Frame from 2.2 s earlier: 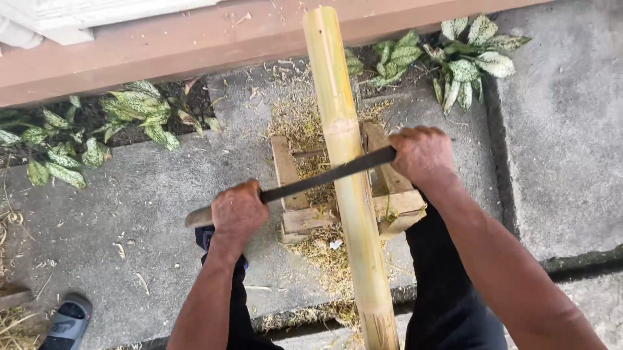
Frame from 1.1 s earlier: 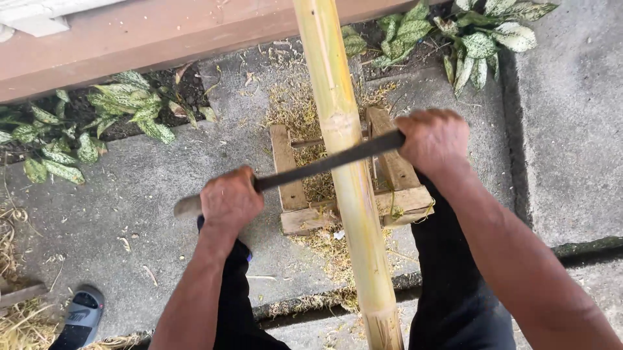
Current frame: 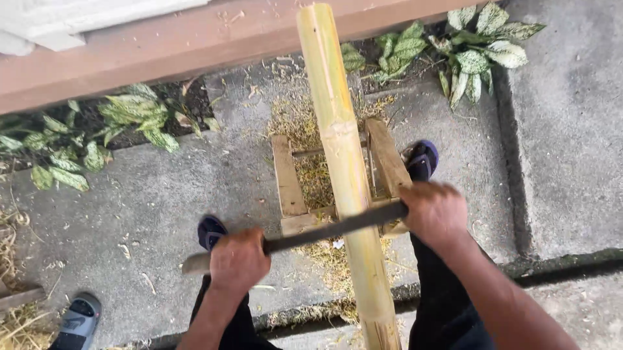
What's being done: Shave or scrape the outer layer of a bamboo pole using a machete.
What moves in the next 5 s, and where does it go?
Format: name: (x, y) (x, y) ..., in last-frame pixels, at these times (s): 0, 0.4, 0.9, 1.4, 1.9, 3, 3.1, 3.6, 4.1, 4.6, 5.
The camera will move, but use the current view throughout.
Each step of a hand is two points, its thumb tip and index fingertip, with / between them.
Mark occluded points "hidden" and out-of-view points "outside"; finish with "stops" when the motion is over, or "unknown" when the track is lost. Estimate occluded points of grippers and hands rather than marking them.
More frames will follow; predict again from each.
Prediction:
long dark machete: (319, 233) (312, 195) (327, 258) (317, 162) (314, 190) (257, 241) (266, 255) (274, 227) (265, 241) (261, 258) (327, 246)
yellow bamboo pole: (356, 216) (356, 216) (356, 216) (356, 216) (356, 216) (367, 229) (364, 232) (371, 228) (370, 235) (366, 251) (366, 251)
left hand: (259, 246)/(257, 245) (253, 211)/(247, 213) (263, 264)/(261, 264) (251, 183)/(248, 182) (252, 203)/(247, 209) (302, 292)/(295, 292) (308, 291)/(301, 290) (323, 290)/(317, 285) (315, 289)/(310, 286) (315, 286)/(313, 287) (319, 288)/(306, 281)
right hand: (406, 197)/(405, 199) (394, 152)/(405, 166) (405, 218)/(407, 213) (401, 120)/(402, 125) (389, 152)/(409, 161) (358, 288)/(372, 254) (360, 283)/(387, 241) (369, 292)/(403, 246) (369, 272)/(399, 232) (448, 295)/(447, 282) (433, 278)/(441, 252)

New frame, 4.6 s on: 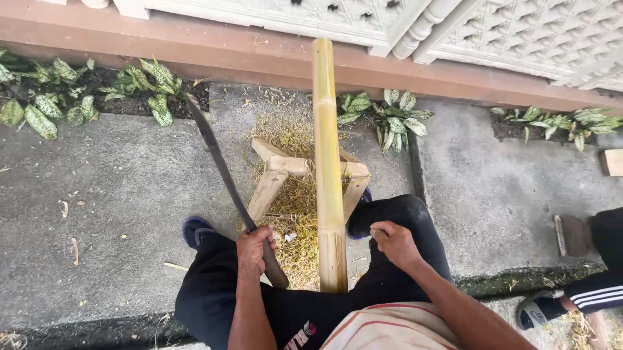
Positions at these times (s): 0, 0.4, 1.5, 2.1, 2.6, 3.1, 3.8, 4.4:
long dark machete: (234, 194) (288, 192) (292, 153) (288, 137) (288, 142) (286, 139) (279, 234) (287, 169)
left hand: (272, 227)/(269, 231) (277, 224)/(266, 222) (253, 151)/(245, 153) (244, 152)/(234, 151) (246, 139)/(239, 142) (251, 138)/(243, 141) (230, 240)/(229, 237) (244, 169)/(232, 175)
right hand: (371, 236)/(371, 232) (360, 196)/(365, 173) (342, 152)/(344, 143) (331, 138)/(337, 128) (334, 139)/(340, 125) (336, 146)/(336, 132) (333, 233)/(341, 211) (335, 166)/(340, 151)

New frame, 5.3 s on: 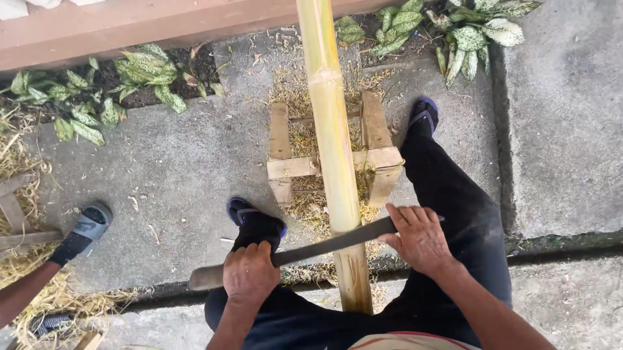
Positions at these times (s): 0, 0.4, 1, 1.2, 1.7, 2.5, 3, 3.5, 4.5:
long dark machete: (318, 248) (324, 211) (318, 110) (322, 161) (319, 200) (324, 188) (322, 231) (319, 137) (322, 203)
left hand: (267, 261)/(265, 259) (274, 219)/(267, 224) (265, 128)/(258, 129) (273, 176)/(263, 181) (272, 209)/(269, 209) (280, 204)/(270, 206) (271, 238)/(270, 236) (270, 149)/(258, 156) (279, 219)/(274, 223)
right hand: (381, 237)/(391, 202) (385, 201)/(395, 168) (376, 95)/(387, 64) (382, 151)/(393, 124) (385, 186)/(395, 148) (377, 172)/(389, 139) (379, 227)/(393, 195) (376, 125)/(390, 91) (386, 199)/(396, 163)

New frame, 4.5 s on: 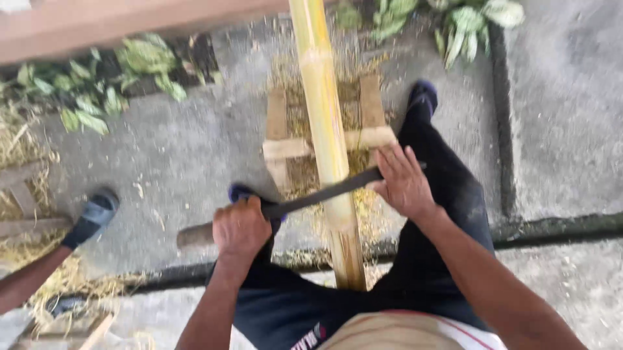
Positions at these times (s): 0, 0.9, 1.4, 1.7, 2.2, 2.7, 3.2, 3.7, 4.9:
long dark machete: (306, 201) (303, 120) (316, 209) (316, 194) (301, 74) (307, 90) (317, 219) (300, 168) (301, 144)
left hand: (263, 218)/(257, 222) (253, 139)/(246, 143) (265, 224)/(261, 221) (269, 203)/(260, 208) (268, 115)/(253, 106) (276, 119)/(262, 127) (278, 227)/(264, 229) (267, 178)/(259, 187) (257, 154)/(248, 163)
right hand: (369, 196)/(380, 159) (361, 106)/(371, 67) (372, 196)/(384, 163) (373, 183)/(386, 146) (364, 49)/(373, 38) (371, 64)/(384, 56) (375, 209)/(377, 183) (369, 148)/(369, 127) (371, 124)/(380, 100)

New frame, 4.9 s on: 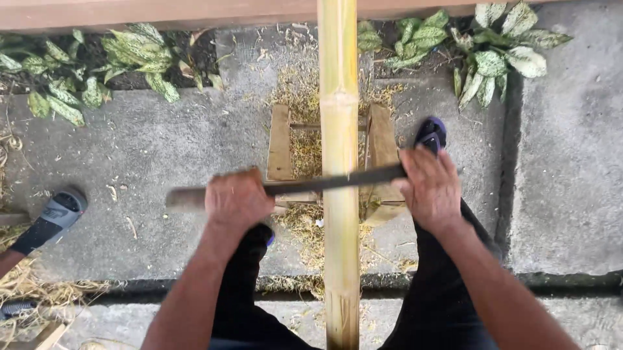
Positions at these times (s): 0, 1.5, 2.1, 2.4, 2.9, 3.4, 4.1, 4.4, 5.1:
long dark machete: (313, 185) (315, 226) (316, 297) (323, 288) (321, 259) (327, 255) (334, 247) (327, 249) (323, 267)
left hand: (263, 186)/(251, 194) (270, 234)/(260, 235) (268, 302)/(261, 295) (274, 292)/(268, 285) (297, 270)/(277, 262) (301, 264)/(280, 261) (304, 252)/(293, 246) (308, 259)/(284, 264) (303, 279)/(277, 278)
right hand: (394, 178)/(406, 151) (397, 215)/(406, 183) (385, 294)/(399, 263) (384, 293)/(394, 261) (387, 266)/(404, 245) (387, 262)/(406, 244) (389, 262)/(403, 248) (396, 256)/(410, 238) (392, 267)/(407, 250)

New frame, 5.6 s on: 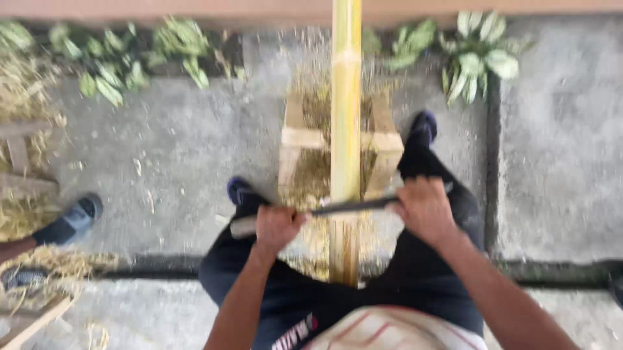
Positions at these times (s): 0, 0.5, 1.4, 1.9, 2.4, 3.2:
long dark machete: (339, 208) (337, 206) (328, 210) (338, 240) (333, 157) (336, 82)
left hand: (310, 214)/(291, 220) (313, 216)/(292, 223) (317, 216)/(295, 217) (312, 272)/(292, 254) (289, 165)/(279, 170) (299, 93)/(284, 98)
right hand: (387, 208)/(402, 199) (389, 206)/(401, 196) (383, 211)/(390, 207) (400, 224)/(411, 215) (392, 149)/(403, 134) (392, 73)/(408, 60)

